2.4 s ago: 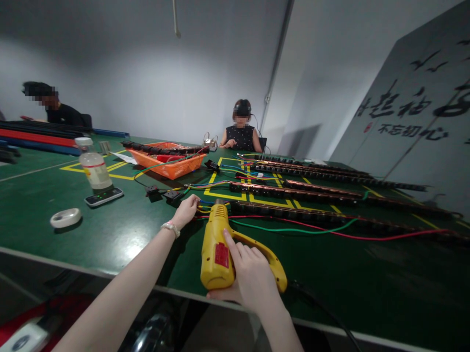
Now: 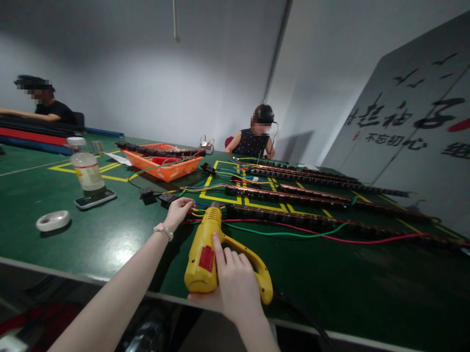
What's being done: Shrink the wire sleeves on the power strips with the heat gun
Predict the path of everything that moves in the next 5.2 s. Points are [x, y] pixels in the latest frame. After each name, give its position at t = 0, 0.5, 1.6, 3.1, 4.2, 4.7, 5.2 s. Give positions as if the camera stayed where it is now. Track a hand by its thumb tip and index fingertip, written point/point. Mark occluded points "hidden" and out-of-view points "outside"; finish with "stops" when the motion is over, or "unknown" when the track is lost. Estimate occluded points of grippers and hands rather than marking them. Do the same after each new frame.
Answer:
yellow heat gun: [213, 253] [196, 250] [219, 252] [206, 253] [187, 250] [201, 251] [227, 260]
right hand: [201, 282]/[216, 235] [183, 278]/[198, 233] [200, 295]/[222, 234] [183, 299]/[207, 235] [158, 301]/[192, 234] [186, 285]/[204, 233] [203, 314]/[227, 241]

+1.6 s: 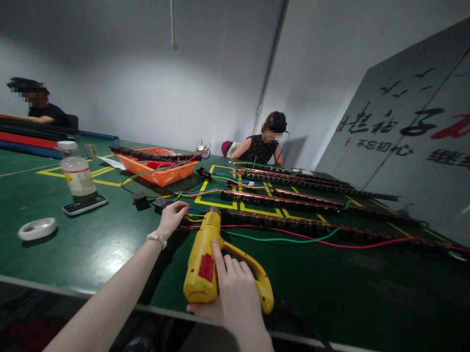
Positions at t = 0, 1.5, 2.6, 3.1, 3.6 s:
yellow heat gun: [213, 260] [200, 261] [180, 259] [195, 260] [221, 268]
right hand: [193, 307]/[216, 241] [175, 311]/[201, 242] [148, 315]/[185, 241] [179, 296]/[198, 241] [196, 327]/[221, 249]

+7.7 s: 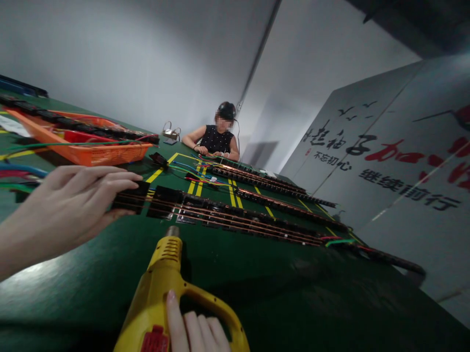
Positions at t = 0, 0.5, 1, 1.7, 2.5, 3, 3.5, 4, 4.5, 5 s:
yellow heat gun: hidden hidden [164, 306] [152, 293] [101, 298] [24, 314] [54, 314] [142, 288] [162, 284] [136, 298]
black power strip with copper rails and multicolored wires: [228, 218] [261, 236] [258, 236] [263, 240] [260, 245] [259, 243] [263, 245] [262, 243] [260, 244] [258, 245]
left hand: [127, 206]/[136, 184] [204, 223]/[200, 217] [169, 209]/[168, 208] [113, 212]/[104, 221] [107, 202]/[95, 221] [107, 201]/[100, 217] [108, 205]/[102, 218] [106, 205]/[105, 216] [107, 206]/[105, 217] [106, 213]/[85, 226]

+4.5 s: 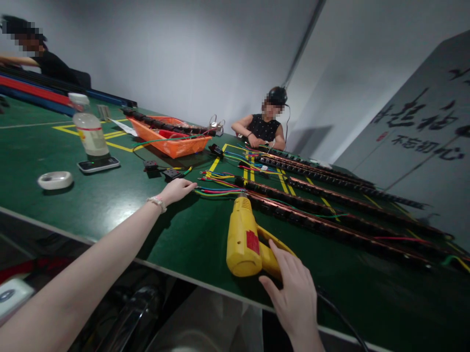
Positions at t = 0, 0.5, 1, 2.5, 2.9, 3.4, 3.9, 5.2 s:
yellow heat gun: [249, 242] [235, 246] [196, 253] [223, 249] [191, 247] [215, 247] [243, 242] [197, 251]
right hand: [258, 271]/[271, 242] [244, 275]/[259, 254] [213, 280]/[222, 252] [237, 279]/[251, 264] [205, 273]/[219, 258] [231, 274]/[239, 254] [254, 270]/[269, 258] [209, 279]/[227, 258]

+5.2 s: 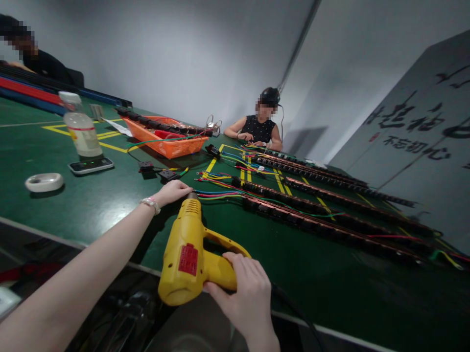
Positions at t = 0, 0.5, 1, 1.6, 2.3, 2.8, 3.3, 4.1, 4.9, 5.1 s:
yellow heat gun: [192, 253] [237, 250] [244, 250] [187, 252] [230, 248] [245, 248] [245, 248] [230, 240] [203, 245] [224, 244]
right hand: [204, 282]/[223, 259] [252, 278]/[266, 267] [258, 277]/[275, 271] [211, 282]/[218, 262] [253, 278]/[256, 258] [152, 323]/[154, 294] [139, 304]/[140, 292] [205, 268]/[235, 221] [169, 293]/[204, 223] [197, 284]/[224, 225]

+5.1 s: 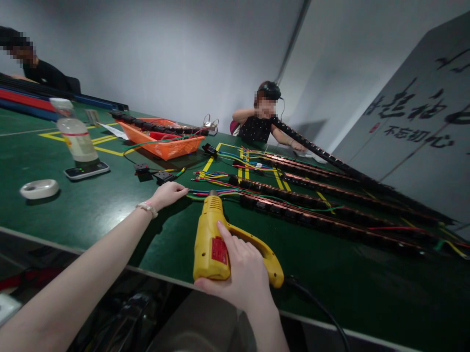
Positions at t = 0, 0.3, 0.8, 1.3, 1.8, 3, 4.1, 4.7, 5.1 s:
yellow heat gun: [220, 242] [243, 241] [227, 245] [179, 246] [190, 247] [220, 249] [206, 248] [243, 241] [239, 244]
right hand: [193, 284]/[220, 223] [222, 268]/[244, 223] [199, 276]/[229, 224] [128, 303]/[180, 226] [153, 309]/[192, 224] [188, 299]/[223, 228] [173, 309]/[208, 226] [216, 278]/[248, 225] [212, 279]/[245, 226]

